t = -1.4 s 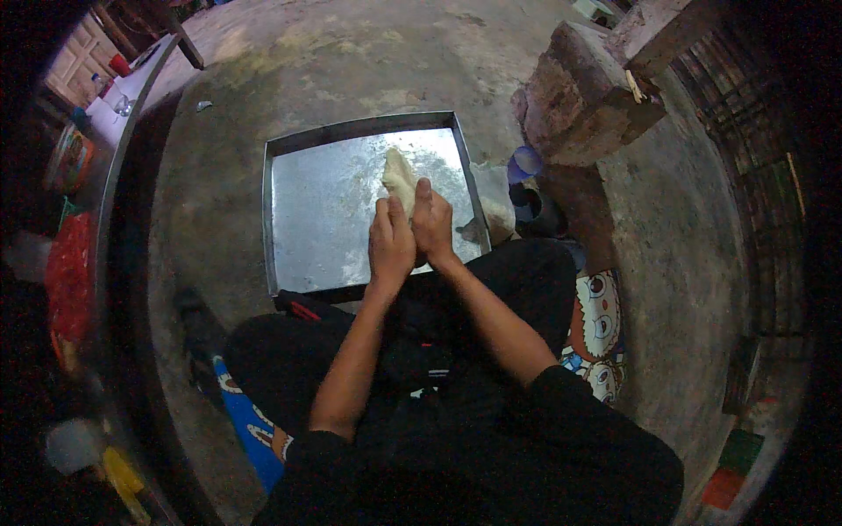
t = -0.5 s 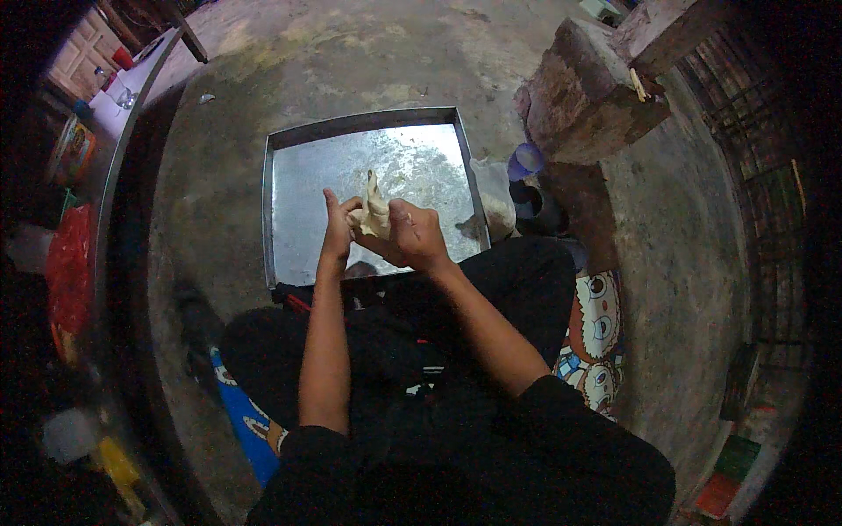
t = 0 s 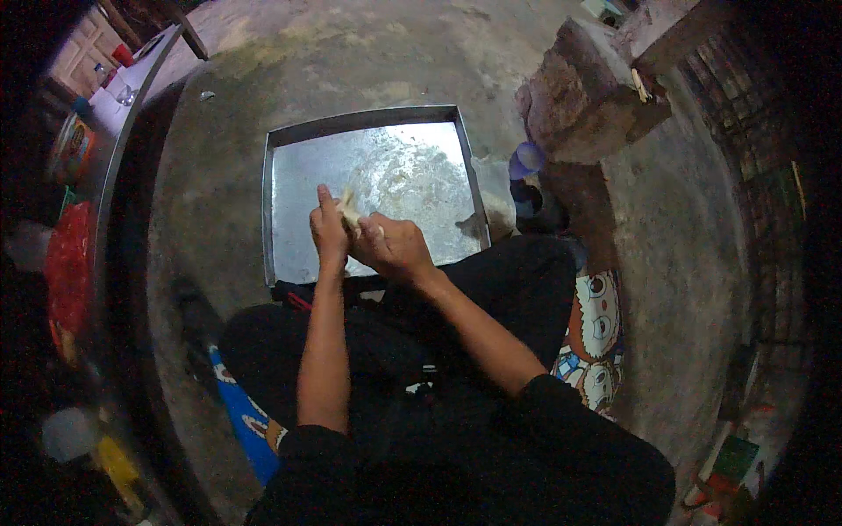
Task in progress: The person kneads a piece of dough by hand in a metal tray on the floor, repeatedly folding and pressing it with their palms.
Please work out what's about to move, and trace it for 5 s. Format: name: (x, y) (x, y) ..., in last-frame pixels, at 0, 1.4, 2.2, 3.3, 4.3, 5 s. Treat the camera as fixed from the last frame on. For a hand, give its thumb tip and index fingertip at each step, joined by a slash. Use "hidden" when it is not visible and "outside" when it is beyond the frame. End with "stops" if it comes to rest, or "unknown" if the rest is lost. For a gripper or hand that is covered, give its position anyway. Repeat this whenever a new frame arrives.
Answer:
pale lump of dough: (349, 214) (374, 201) (333, 209) (330, 204) (350, 203) (375, 217)
left hand: (321, 187)/(351, 213) (322, 187)/(351, 185) (288, 208)/(324, 165) (289, 202)/(320, 162) (298, 211)/(328, 185) (332, 191)/(361, 171)
right hand: (357, 233)/(366, 232) (395, 198)/(398, 180) (504, 130)/(513, 137) (550, 111)/(545, 118) (316, 279)/(308, 249) (377, 194)/(362, 203)

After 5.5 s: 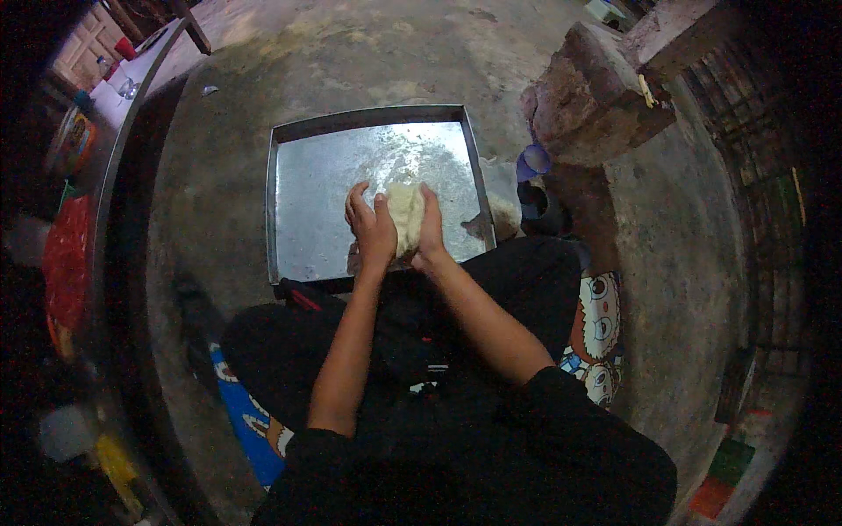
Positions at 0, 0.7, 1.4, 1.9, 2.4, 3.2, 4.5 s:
pale lump of dough: (403, 217) (409, 196) (418, 227) (415, 240) (388, 239) (414, 217) (406, 231)
left hand: (378, 193)/(360, 185) (379, 206)/(403, 202) (399, 201)/(387, 188) (389, 210)/(421, 200) (345, 196)/(371, 220) (395, 193)/(390, 194) (356, 189)/(409, 168)
right hand: (418, 185)/(393, 190) (420, 181)/(408, 184) (438, 172)/(422, 203) (438, 170)/(428, 176) (428, 184)/(404, 184) (418, 178)/(421, 181) (436, 167)/(440, 140)

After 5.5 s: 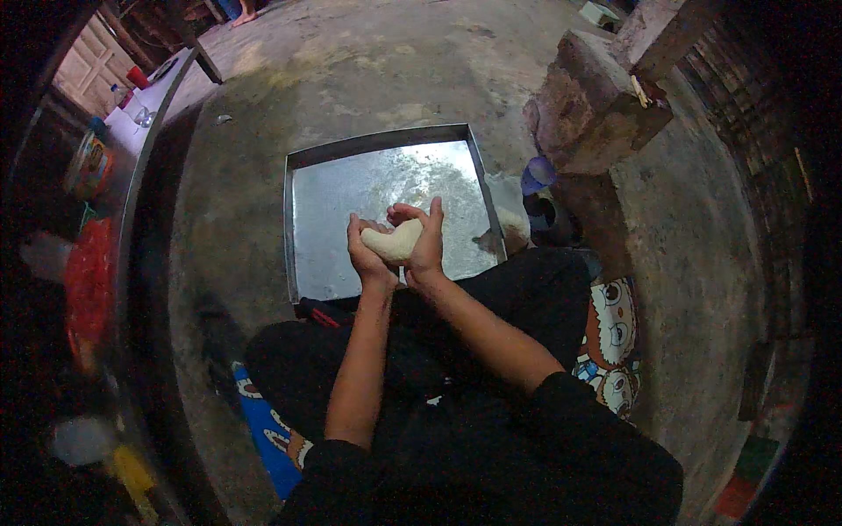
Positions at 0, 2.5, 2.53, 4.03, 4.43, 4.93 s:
pale lump of dough: (393, 241) (392, 245) (391, 246) (398, 258) (404, 243) (389, 254)
left hand: (351, 216)/(366, 232) (352, 213)/(368, 170) (349, 216)/(373, 169) (377, 210)/(384, 196) (388, 209)/(412, 194) (334, 206)/(349, 238)
right hand: (439, 201)/(394, 207) (401, 212)/(412, 228) (400, 215)/(406, 227) (392, 233)/(394, 219) (411, 203)/(426, 187) (424, 206)/(406, 209)

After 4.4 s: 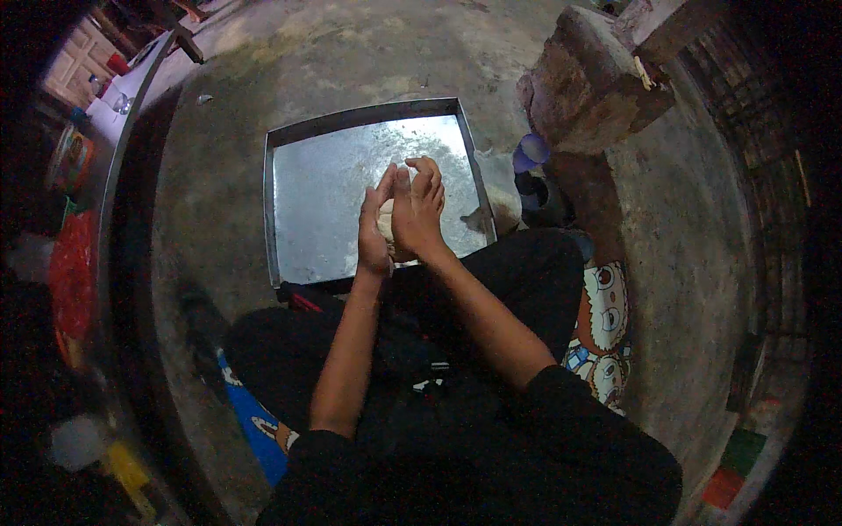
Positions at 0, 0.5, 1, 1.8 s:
pale lump of dough: (387, 224) (371, 236) (385, 206) (396, 227)
left hand: (369, 188)/(396, 171) (312, 186)/(328, 219) (328, 179)/(345, 158) (356, 186)/(400, 174)
right hand: (395, 181)/(411, 164) (407, 184)/(389, 187) (441, 143)/(400, 178) (383, 157)/(411, 125)

